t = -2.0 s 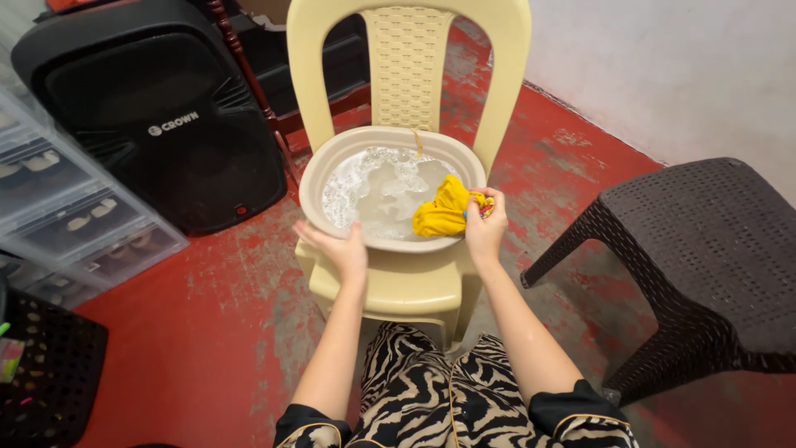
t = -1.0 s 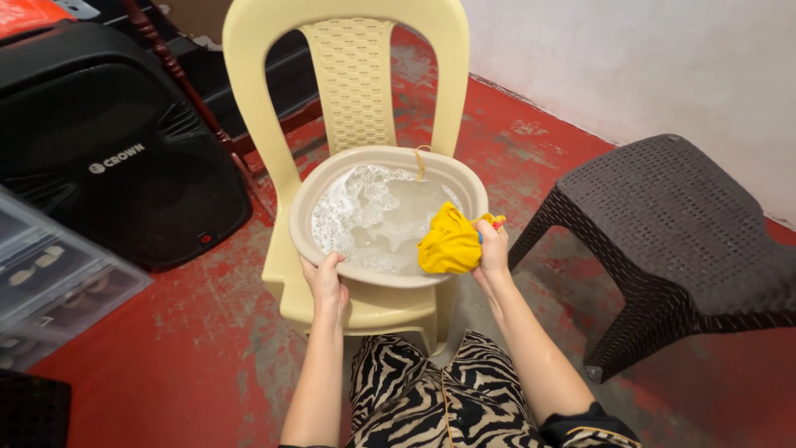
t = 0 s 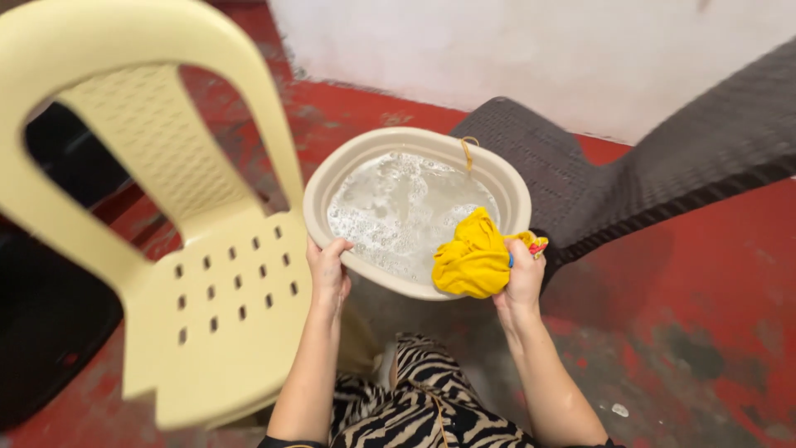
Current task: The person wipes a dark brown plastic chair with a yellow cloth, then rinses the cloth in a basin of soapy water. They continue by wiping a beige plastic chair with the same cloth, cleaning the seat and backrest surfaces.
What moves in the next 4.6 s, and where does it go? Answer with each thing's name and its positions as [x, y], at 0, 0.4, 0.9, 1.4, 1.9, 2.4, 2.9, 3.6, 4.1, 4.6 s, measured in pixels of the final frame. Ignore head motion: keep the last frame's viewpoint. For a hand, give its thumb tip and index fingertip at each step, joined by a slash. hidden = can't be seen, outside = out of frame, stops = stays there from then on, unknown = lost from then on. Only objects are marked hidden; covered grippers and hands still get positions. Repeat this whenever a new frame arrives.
beige oval plastic basin: [414, 210] [469, 192] [512, 187] [524, 191] [536, 188] [540, 190] [544, 193] [550, 220] [552, 228] [556, 233]
yellow cloth: [475, 258] [522, 237] [533, 227] [525, 231] [539, 231] [552, 232] [577, 242] [605, 288] [562, 326] [575, 340]
dark brown woven plastic chair: [591, 199] [591, 199] [591, 199] [591, 199] [671, 204] [676, 205] [680, 200] [665, 201] [655, 201] [641, 193]
left hand: [347, 242]/[329, 218] [411, 199]/[401, 179] [454, 168]/[454, 145] [467, 143]/[466, 140] [450, 163]/[457, 178] [449, 183]/[456, 194] [454, 220]/[470, 226] [470, 300]/[482, 306] [489, 338]/[500, 358] [506, 361]/[512, 388]
right hand: [510, 240]/[508, 237] [556, 227]/[562, 230] [570, 229]/[573, 236] [559, 238]/[563, 245] [574, 236]/[578, 238] [587, 233]/[594, 237] [616, 242]/[622, 244] [664, 290]/[663, 291] [623, 307]/[619, 298] [630, 306]/[626, 300]

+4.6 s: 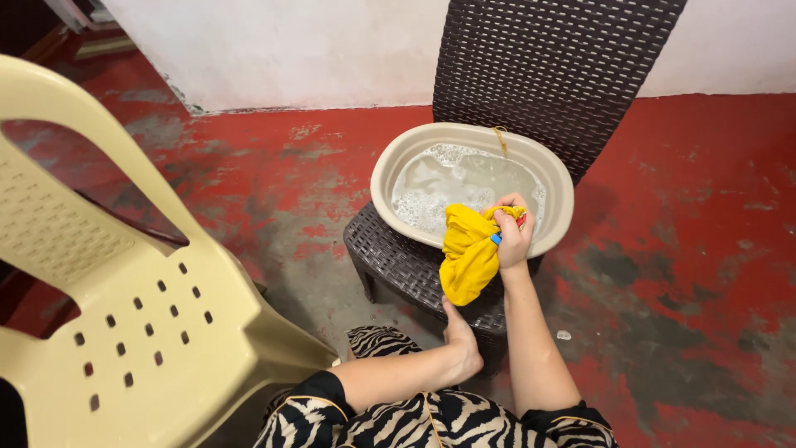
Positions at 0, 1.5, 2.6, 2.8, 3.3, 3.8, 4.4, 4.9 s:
beige oval plastic basin: [470, 187] [430, 146] stops
yellow cloth: [471, 251] [184, 328] [203, 360] [195, 332] [193, 314] [179, 287] [73, 79] [147, 148]
dark brown woven plastic chair: [516, 132] [446, 6] stops
beige plastic chair: [112, 280] [89, 319] [92, 275] [65, 269] [14, 193] [14, 193] [14, 193] [139, 246]
left hand: [442, 298]/[460, 323] [146, 380]/[134, 380] [173, 376]/[148, 375] [179, 364]/[159, 363] [188, 332]/[180, 331] [148, 290]/[156, 289] [61, 118]/[73, 120] [170, 195]/[164, 189]
right hand: [501, 211]/[498, 207] [177, 332]/[195, 283] [208, 340]/[216, 329] [197, 317]/[204, 305] [188, 305]/[178, 284] [203, 280]/[197, 277] outside [138, 132]/[148, 98]

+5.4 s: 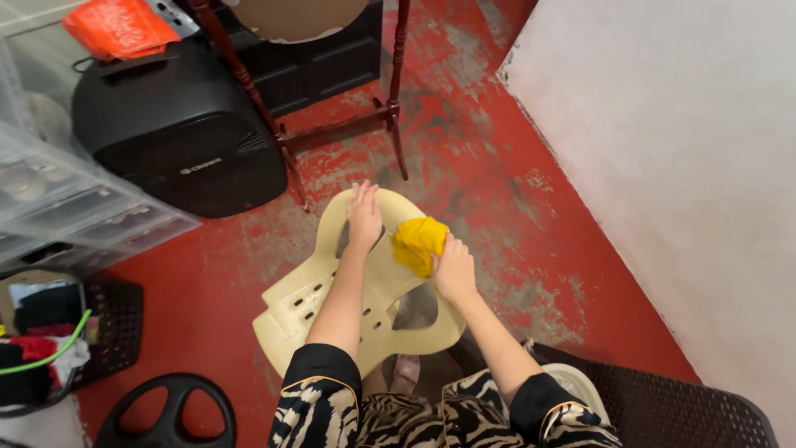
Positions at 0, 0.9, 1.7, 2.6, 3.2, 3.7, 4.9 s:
yellow cloth: [418, 244] [385, 228] [417, 259] [436, 293] [451, 319] [477, 257] [445, 194]
beige plastic chair: [373, 280] [369, 296] [370, 296] [371, 314] [368, 297] [392, 271] [371, 243]
left hand: [374, 197]/[376, 184] [372, 226]/[373, 204] [361, 216]/[355, 206] [426, 260]/[435, 237] [436, 268]/[443, 241] [422, 257]/[422, 228] [327, 178]/[332, 160]
right hand: [432, 255]/[448, 233] [390, 225]/[393, 213] [436, 280]/[449, 256] [445, 303]/[465, 284] [450, 332]/[464, 327] [485, 265]/[497, 254] [419, 177]/[432, 148]

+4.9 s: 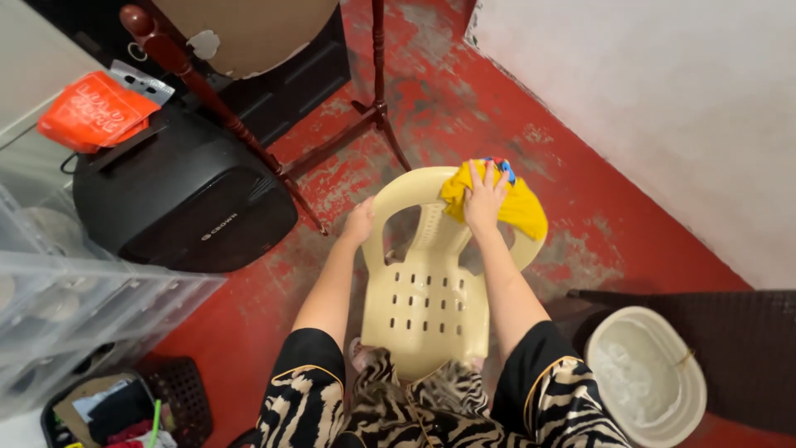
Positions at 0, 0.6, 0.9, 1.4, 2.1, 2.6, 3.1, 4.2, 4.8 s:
yellow cloth: [495, 199] [454, 175] [453, 175] [428, 182] [419, 229] [410, 246] [405, 219] [394, 231] [382, 234]
beige plastic chair: [433, 261] [430, 247] [433, 252] [464, 236] [466, 239] [469, 230] [467, 221] [460, 230] [438, 229]
left hand: [374, 211]/[374, 193] [385, 205]/[386, 199] [387, 210]/[382, 206] [402, 256]/[393, 253] [402, 279]/[399, 273] [398, 265]/[400, 262] [395, 261]/[396, 256] [382, 224]/[379, 213] [372, 216]/[370, 209]
right hand: [465, 189]/[472, 160] [436, 183]/[443, 153] [444, 181]/[455, 154] [418, 205]/[421, 174] [394, 226]/[436, 208] [391, 256]/[420, 236] [389, 205]/[428, 200] [377, 241]/[401, 224] [369, 247]/[391, 219]

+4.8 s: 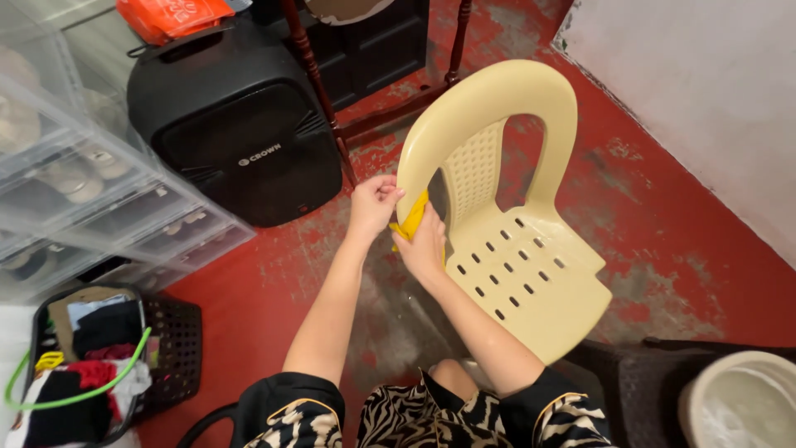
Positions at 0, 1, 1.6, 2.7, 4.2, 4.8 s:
yellow cloth: [413, 218] [401, 228] [400, 280] [465, 331] [480, 305] [543, 363]
beige plastic chair: [491, 218] [464, 279] [456, 292] [482, 263] [493, 264] [489, 268]
left hand: [403, 190]/[401, 181] [380, 197]/[379, 185] [363, 218]/[363, 205] [430, 322]/[422, 294] [447, 312]/[438, 295] [450, 313]/[439, 296]
right hand: [393, 233]/[427, 199] [382, 245]/[407, 215] [387, 288]/[406, 265] [440, 361]/[444, 320] [455, 311]/[462, 290] [509, 359]/[528, 341]

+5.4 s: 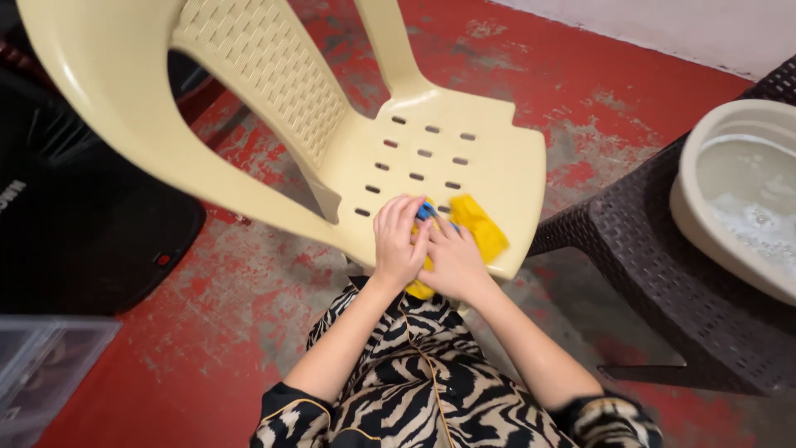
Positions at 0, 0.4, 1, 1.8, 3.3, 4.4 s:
yellow cloth: [458, 236] [499, 220] [505, 160] [469, 182] [471, 131] [399, 159]
beige plastic chair: [354, 143] [350, 143] [343, 147] [345, 155] [345, 147] [332, 130]
left hand: [429, 224]/[420, 198] [461, 199]/[451, 171] [464, 222]/[444, 183] [432, 199]/[424, 176] [423, 181]/[393, 158] [387, 164]/[363, 141]
right hand: [415, 266]/[413, 231] [450, 242]/[465, 203] [460, 181]/[485, 141] [426, 212]/[429, 172] [411, 139]/[455, 93] [358, 191]/[354, 153]

